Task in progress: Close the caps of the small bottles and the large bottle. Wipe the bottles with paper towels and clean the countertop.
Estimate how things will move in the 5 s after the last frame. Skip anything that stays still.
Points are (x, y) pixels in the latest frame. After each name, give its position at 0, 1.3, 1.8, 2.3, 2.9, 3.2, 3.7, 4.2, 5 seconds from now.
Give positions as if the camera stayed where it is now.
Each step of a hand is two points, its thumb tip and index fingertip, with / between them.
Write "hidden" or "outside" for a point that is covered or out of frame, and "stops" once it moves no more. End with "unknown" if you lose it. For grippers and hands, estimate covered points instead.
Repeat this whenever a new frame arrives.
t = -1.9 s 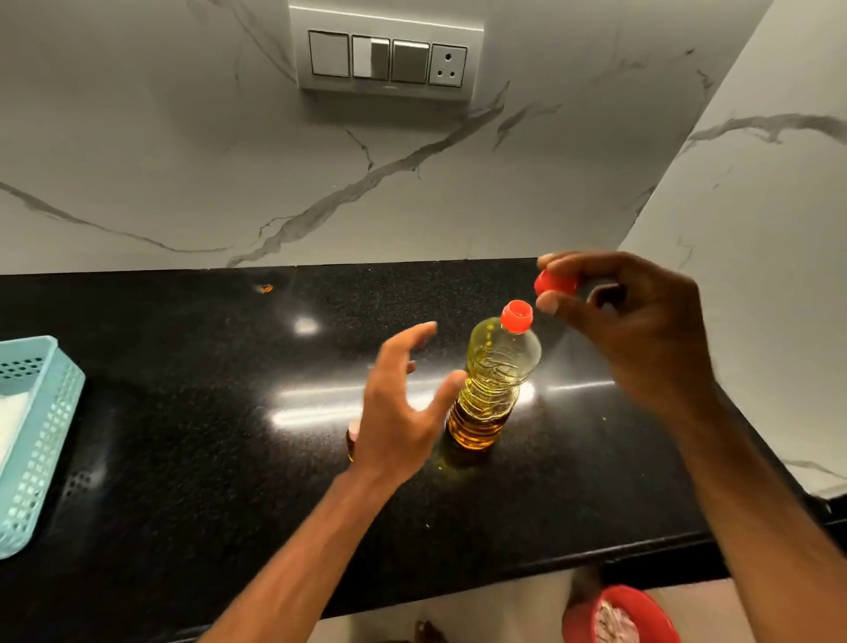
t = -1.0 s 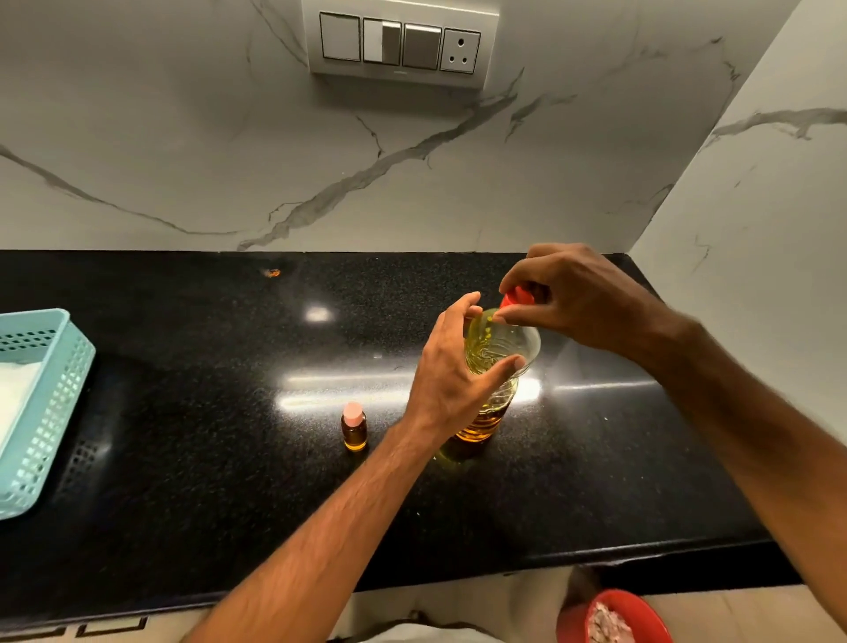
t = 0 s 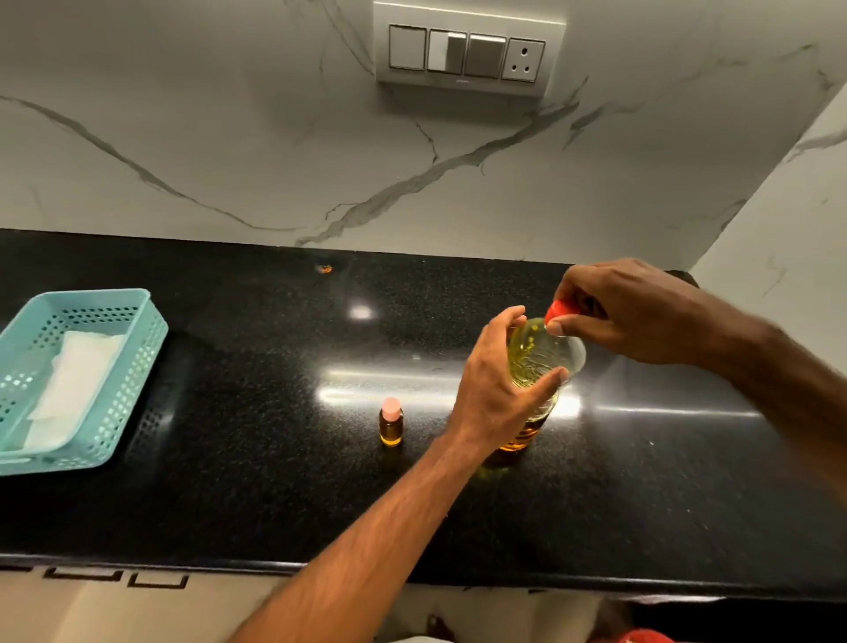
large clear plastic oil bottle: (537, 379) hidden hidden hidden hidden hidden (544, 395) stops
white paper towel: (74, 382) (74, 382) (80, 388) (75, 390) (65, 379) (66, 383) (36, 373) (148, 334) (463, 479)
left hand: (566, 369)/(518, 305) (206, 449)/(229, 449) (154, 471)/(171, 475) (130, 450)/(154, 456) outside/(15, 363) (38, 348)/(40, 359) (4, 330)/outside (140, 344)/(141, 342) (404, 433)/(400, 392)
right hand: (550, 325)/(555, 304) (53, 348)/(67, 353) (7, 413)/(51, 374) (63, 372)/(67, 371) (42, 350)/(51, 350) (15, 373)/(36, 374) (34, 327)/(24, 333) (184, 304)/(121, 318) (458, 456)/(468, 456)

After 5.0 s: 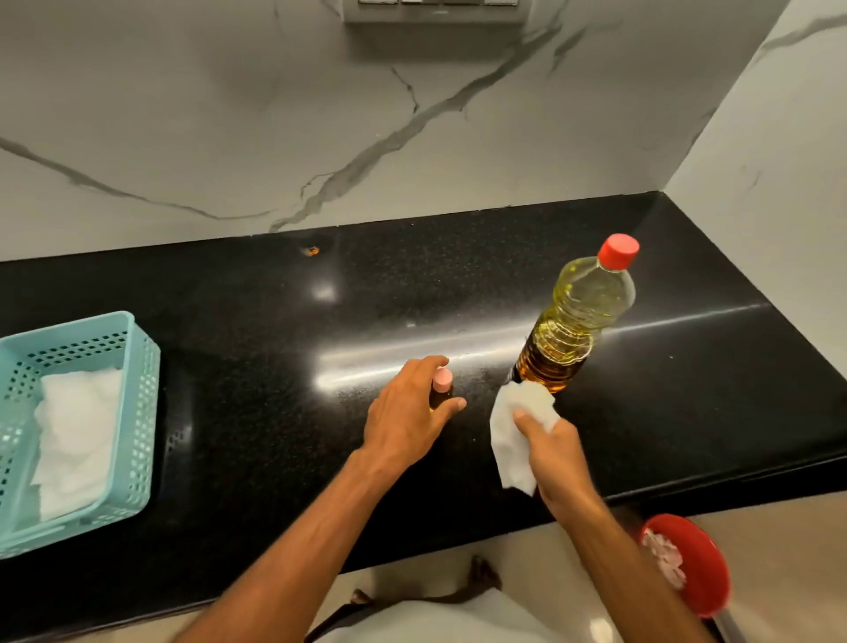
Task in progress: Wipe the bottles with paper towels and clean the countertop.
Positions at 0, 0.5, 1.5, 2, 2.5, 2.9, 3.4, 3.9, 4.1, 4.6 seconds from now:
large clear plastic oil bottle: (572, 322) (572, 322) (572, 322) (572, 322) (572, 322) (572, 322) (572, 322) (572, 322) (572, 322) (549, 341)
small oil bottle with pink cap: (441, 390) (464, 374) (474, 362) (471, 376) (463, 361) (466, 364) (443, 392) (405, 383) (408, 382) (423, 385)
white paper towel: (519, 431) (476, 365) (475, 390) (475, 399) (475, 377) (458, 399) (460, 370) (552, 416) (593, 433) (666, 284)
left hand: (464, 401)/(447, 362) (455, 371)/(449, 346) (450, 364)/(470, 328) (449, 367)/(462, 338) (465, 334)/(450, 330) (465, 353)/(457, 333) (441, 396)/(447, 370) (399, 378)/(408, 360) (403, 379)/(413, 360) (693, 255)/(640, 214)
right hand: (517, 410)/(521, 408) (461, 369)/(448, 381) (469, 338)/(443, 352) (465, 341)/(429, 362) (474, 349)/(443, 374) (473, 344)/(441, 354) (494, 345)/(445, 352) (575, 389)/(539, 382) (615, 405)/(586, 396) (675, 267)/(656, 258)

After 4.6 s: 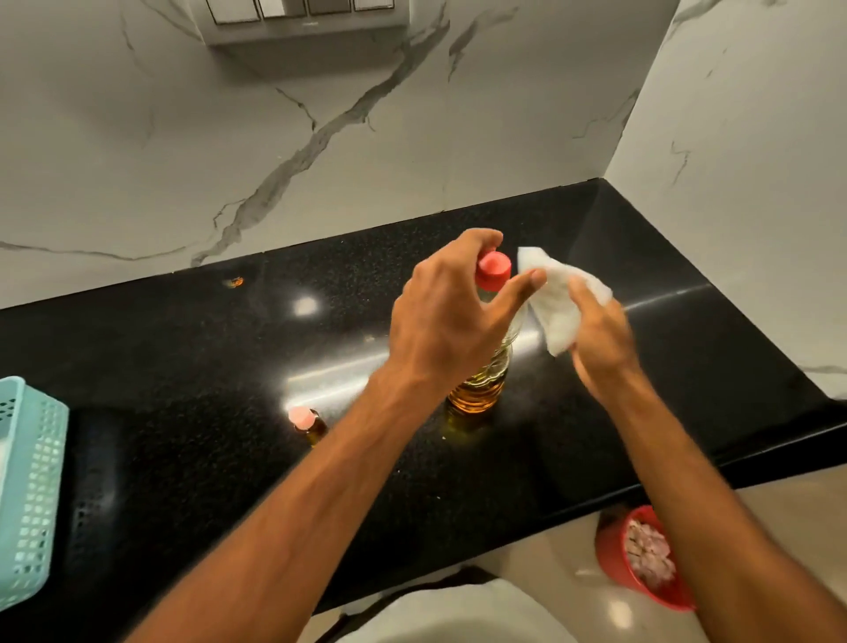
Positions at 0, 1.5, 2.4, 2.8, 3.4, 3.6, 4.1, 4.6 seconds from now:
large clear plastic oil bottle: (486, 351) (435, 324) (394, 308) (383, 339) (413, 365) (418, 360) (439, 294) (462, 251)
red bottle cap: (494, 270) (405, 225) (361, 221) (352, 239) (426, 265) (405, 248) (432, 209) (466, 166)
white paper towel: (557, 296) (479, 416) (405, 388) (493, 402) (445, 348) (461, 391) (583, 361) (647, 341)
left hand: (547, 275)/(501, 230) (470, 227)/(407, 224) (397, 214)/(354, 213) (390, 239)/(351, 231) (462, 289)/(435, 264) (442, 271)/(420, 247) (461, 219)/(436, 198) (487, 178)/(466, 160)
right hand: (569, 275)/(550, 267) (496, 352)/(449, 373) (405, 417)/(418, 354) (530, 357)/(478, 361) (443, 314)/(407, 323) (446, 342)/(405, 359) (617, 340)/(579, 333) (675, 323)/(656, 319)

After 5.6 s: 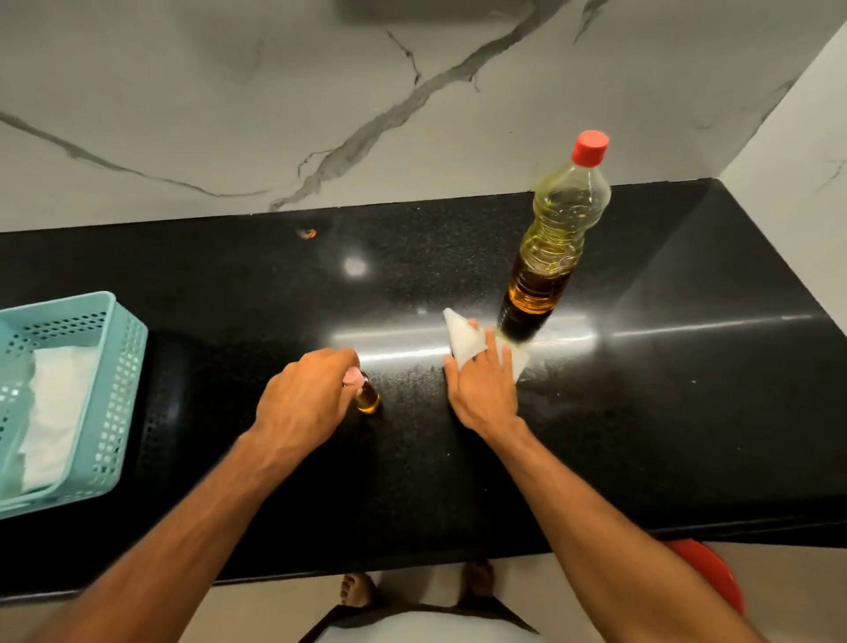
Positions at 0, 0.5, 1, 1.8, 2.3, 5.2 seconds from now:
small oil bottle with pink cap: (364, 392) (327, 305) (390, 307) (412, 316) stops
white paper towel: (479, 342) (353, 419) (511, 418) (556, 362) (508, 430) hidden
left hand: (360, 376)/(355, 372) (328, 291)/(319, 282) (388, 290)/(382, 287) (407, 295)/(407, 297) (435, 317)/(427, 305) unknown
right hand: (448, 357)/(476, 328) (329, 451)/(335, 401) (484, 445)/(502, 393) (524, 375)/(550, 339) (544, 387)/(490, 404) unknown

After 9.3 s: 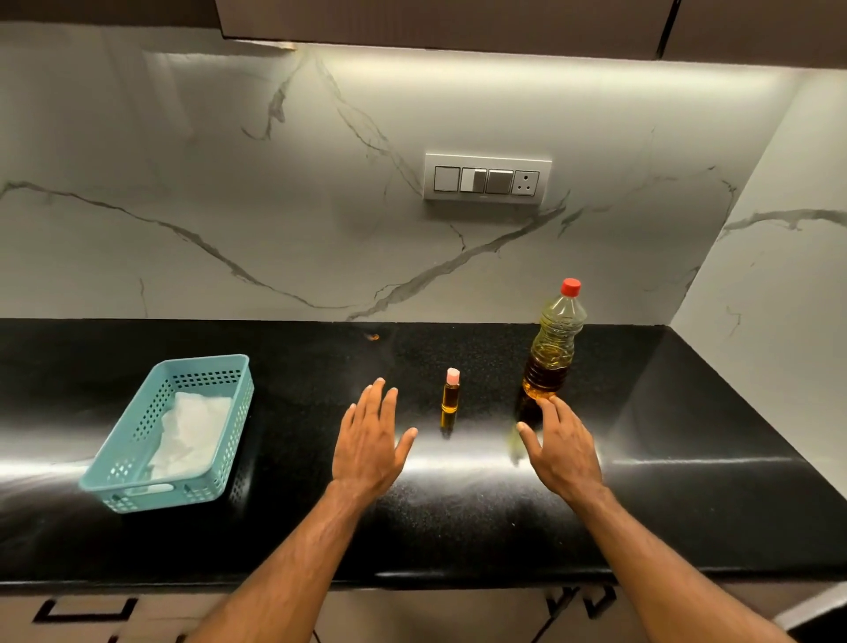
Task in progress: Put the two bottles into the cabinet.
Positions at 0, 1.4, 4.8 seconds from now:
brown cabinet door: (443, 24) outside outside
brown cabinet door: (760, 30) outside outside
left hand: (414, 430)/(391, 388) (577, 32)/(592, 48) unknown
right hand: (521, 425)/(540, 398) (779, 29)/(732, 56) unknown

